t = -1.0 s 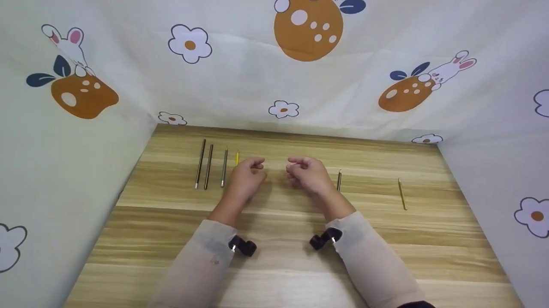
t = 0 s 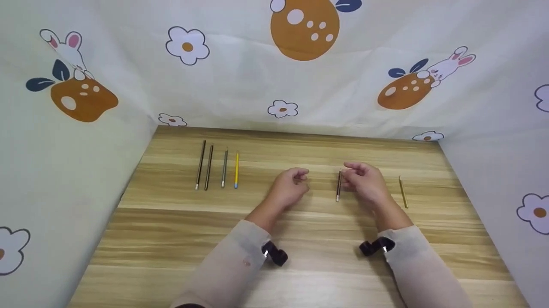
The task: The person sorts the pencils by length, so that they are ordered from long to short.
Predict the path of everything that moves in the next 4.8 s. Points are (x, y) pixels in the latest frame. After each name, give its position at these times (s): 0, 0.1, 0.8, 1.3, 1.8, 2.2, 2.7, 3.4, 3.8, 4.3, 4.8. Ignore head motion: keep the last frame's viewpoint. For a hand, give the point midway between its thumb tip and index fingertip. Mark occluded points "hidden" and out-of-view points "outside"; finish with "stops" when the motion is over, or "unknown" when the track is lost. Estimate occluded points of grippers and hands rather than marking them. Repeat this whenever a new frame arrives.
short gold patterned pencil: (403, 192) (403, 192) (403, 192) (403, 192) (403, 192) (403, 192) (403, 191) (403, 191) (405, 191) (406, 188) (393, 181)
left hand: (304, 182) (308, 184) (331, 190) (336, 190) (338, 189) (340, 190) (336, 191) (336, 191) (337, 193) (337, 190) (334, 187)
right hand: (342, 171) (348, 172) (387, 180) (402, 184) (406, 187) (406, 190) (398, 194) (400, 196) (400, 196) (400, 191) (388, 184)

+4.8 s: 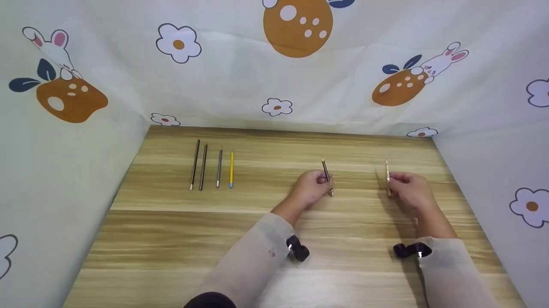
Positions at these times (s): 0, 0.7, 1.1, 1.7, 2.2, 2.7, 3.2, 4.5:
short black striped pencil: (328, 177) (322, 169) (310, 168) (286, 166) (270, 165) (258, 167) (256, 169) (249, 171)
short gold patterned pencil: (388, 178) (366, 171) (347, 168) (318, 165) (299, 165) (288, 165) (280, 167) (260, 170)
left hand: (330, 185) (319, 175) (308, 173) (285, 170) (269, 169) (257, 171) (252, 172) (247, 175)
right hand: (384, 181) (363, 176) (344, 172) (315, 169) (295, 168) (285, 168) (276, 170) (257, 174)

